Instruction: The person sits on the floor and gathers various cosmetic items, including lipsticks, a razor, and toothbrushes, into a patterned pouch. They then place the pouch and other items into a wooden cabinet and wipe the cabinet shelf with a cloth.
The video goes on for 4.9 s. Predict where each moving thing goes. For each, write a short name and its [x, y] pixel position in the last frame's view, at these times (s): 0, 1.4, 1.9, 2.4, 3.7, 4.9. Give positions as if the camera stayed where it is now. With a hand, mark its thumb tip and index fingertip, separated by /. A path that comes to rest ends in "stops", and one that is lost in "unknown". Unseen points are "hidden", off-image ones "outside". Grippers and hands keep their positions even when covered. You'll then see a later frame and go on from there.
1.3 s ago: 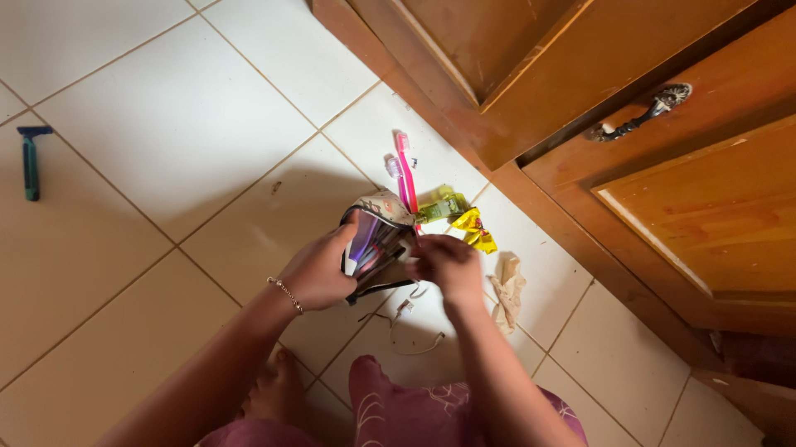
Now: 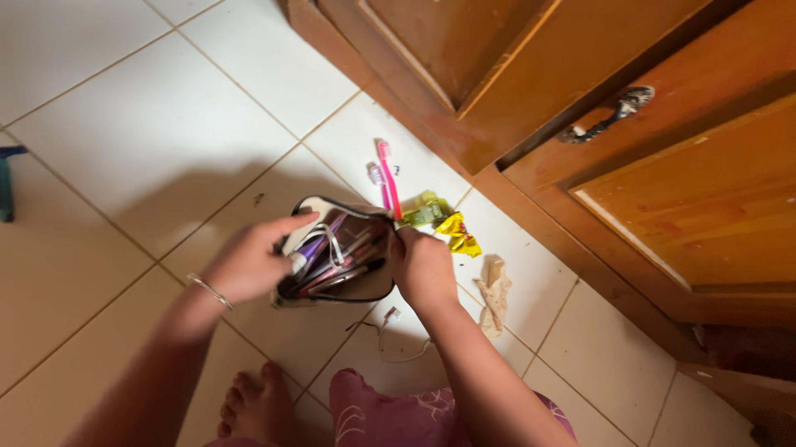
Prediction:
patterned zip pouch: [338, 253] hidden hidden hidden [338, 231] [267, 237]
yellow sachet: [459, 233] [522, 236] outside outside hidden hidden
right hand: [392, 239]/[399, 246] [535, 250]/[531, 233] outside outside [430, 255]/[425, 244] [273, 267]/[263, 239]

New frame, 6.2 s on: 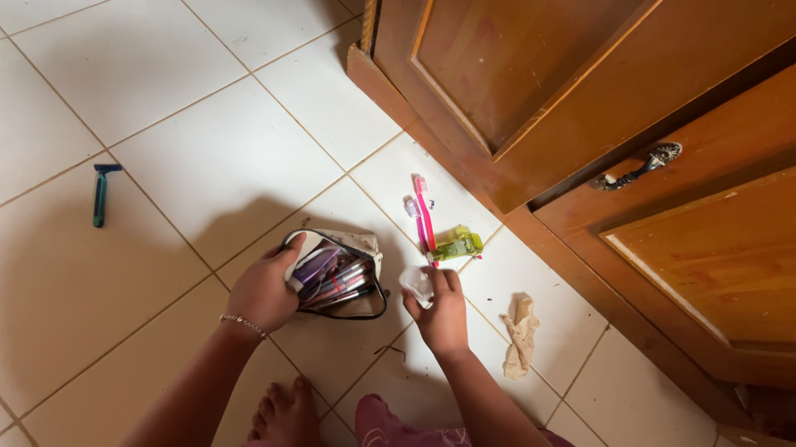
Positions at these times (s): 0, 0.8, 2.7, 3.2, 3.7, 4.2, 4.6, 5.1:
patterned zip pouch: [336, 273] [332, 266] hidden hidden hidden [332, 249] [292, 271] [287, 275]
small green bottle: [456, 246] [456, 246] outside outside hidden hidden hidden hidden
crumpled beige cloth: [519, 334] [519, 334] [519, 334] [519, 334] [519, 334] [519, 334] [515, 337] [526, 296]
right hand: [404, 294]/[419, 270] [316, 272]/[311, 259] unknown

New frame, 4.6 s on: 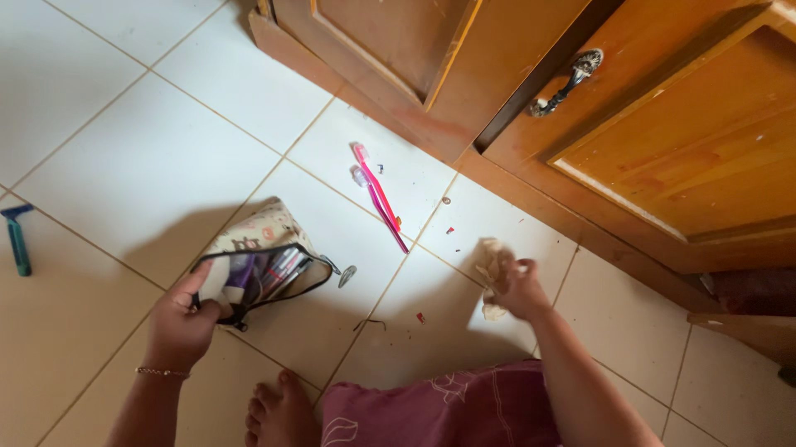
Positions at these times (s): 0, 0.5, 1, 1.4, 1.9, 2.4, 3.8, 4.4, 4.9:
patterned zip pouch: [261, 264] [256, 269] [263, 269] [279, 275] [292, 273] [279, 274] [287, 285] [312, 302] [331, 303]
teal disposable razor: [19, 241] [19, 241] [19, 241] [19, 241] [19, 241] [69, 224] [254, 337] stops
crumpled beige cloth: [494, 276] [496, 235] [448, 247] stops
left hand: [215, 300]/[216, 260] [226, 294]/[210, 251] [226, 315]/[213, 251] [233, 310]/[257, 274] [65, 247]/[53, 234] [96, 244]/[93, 244] [248, 300]/[230, 266] [240, 317]/[264, 319] [294, 334]/[281, 322]
right hand: [493, 290]/[506, 254] [492, 243]/[500, 229] [314, 276]/[320, 245] [324, 258]/[325, 255] [342, 261]/[344, 258] [331, 262]/[338, 261] [335, 277]/[329, 238] [380, 274]/[367, 278] [364, 327]/[357, 281]

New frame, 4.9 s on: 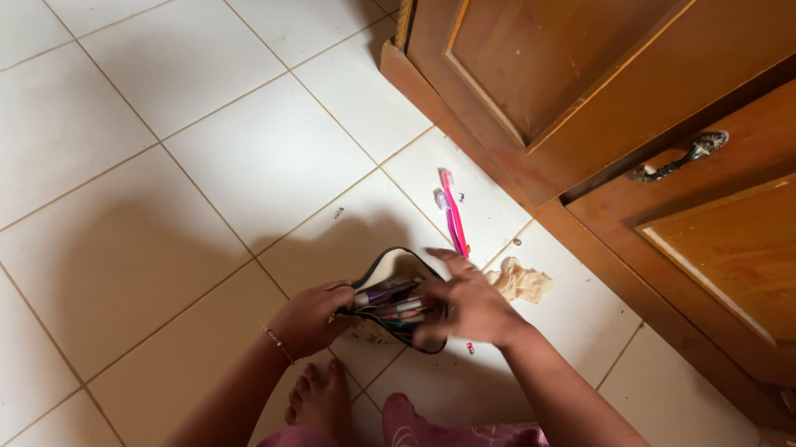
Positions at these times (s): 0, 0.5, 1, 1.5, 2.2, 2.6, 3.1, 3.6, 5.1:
patterned zip pouch: [396, 302] [380, 310] [393, 298] [397, 302] [461, 204] [465, 206] [405, 239] [393, 257] outside
left hand: [355, 322]/[347, 307] [345, 318]/[331, 308] [333, 318]/[331, 288] [328, 324]/[329, 303] [430, 236]/[426, 228] [430, 240]/[423, 232] [357, 241]/[350, 233] [365, 247]/[362, 235] outside
right hand: [422, 332]/[423, 288] [447, 312]/[427, 299] [361, 320]/[348, 303] [336, 328]/[340, 321] [434, 231]/[444, 225] [452, 231]/[455, 222] [466, 210]/[470, 207] [447, 243]/[438, 233] outside

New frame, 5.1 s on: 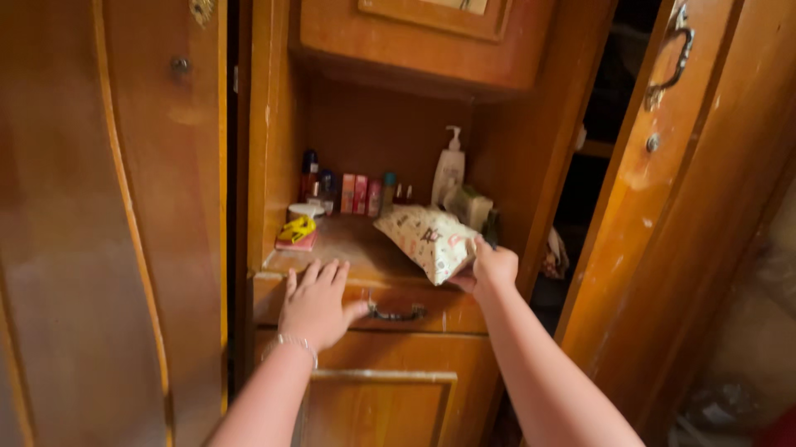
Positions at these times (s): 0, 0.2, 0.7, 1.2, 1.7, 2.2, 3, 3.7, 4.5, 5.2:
pair of pink and purple toothbrushes: outside outside outside outside outside outside outside outside outside [335, 407]
crumpled beige cloth: outside outside outside outside outside outside hidden hidden outside [362, 433]
left hand: [365, 297]/[342, 254] [364, 311]/[345, 255] [360, 298]/[358, 235] outside outside outside outside outside outside [358, 396]/[363, 411]
right hand: [478, 232]/[472, 243] [479, 227]/[474, 234] [493, 211]/[483, 225] outside outside outside outside outside outside outside/[342, 429]

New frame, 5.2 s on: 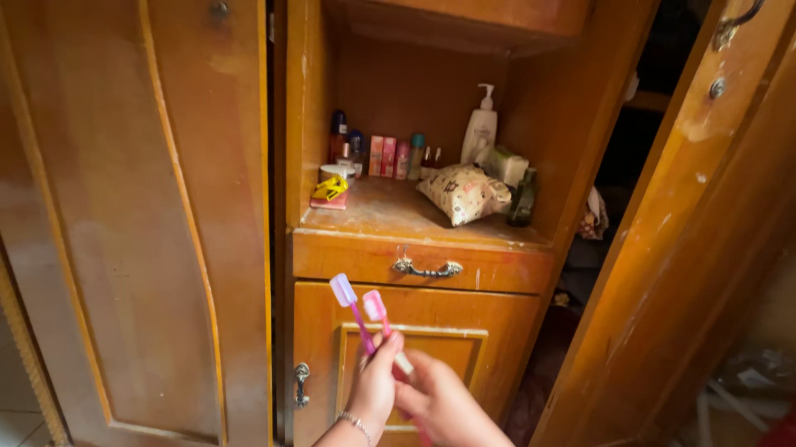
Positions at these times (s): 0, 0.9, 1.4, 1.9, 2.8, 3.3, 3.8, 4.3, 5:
pair of pink and purple toothbrushes: [377, 344] [387, 198] [363, 202] [352, 197] stops
crumpled beige cloth: [403, 364] [377, 205] [345, 244] [306, 291] [398, 225] [405, 196] [410, 189] [443, 195] [415, 189]
gray hair clips: hidden [332, 291] hidden hidden [378, 226] [384, 213] [390, 200] [390, 200] hidden
left hand: [395, 338]/[400, 350] [312, 281]/[325, 283] [253, 296]/[271, 295] [286, 290]/[299, 280] [373, 223]/[371, 220] [366, 248]/[357, 224] [365, 245]/[358, 225] [417, 211]/[407, 198] [416, 196]/[411, 193]
right hand: [389, 389]/[383, 364] [383, 210]/[382, 217] [353, 180]/[353, 192] [306, 305]/[306, 292] [385, 241]/[390, 236] [400, 206]/[405, 203] [406, 194]/[405, 185] [434, 206]/[437, 182] [479, 211]/[493, 199]

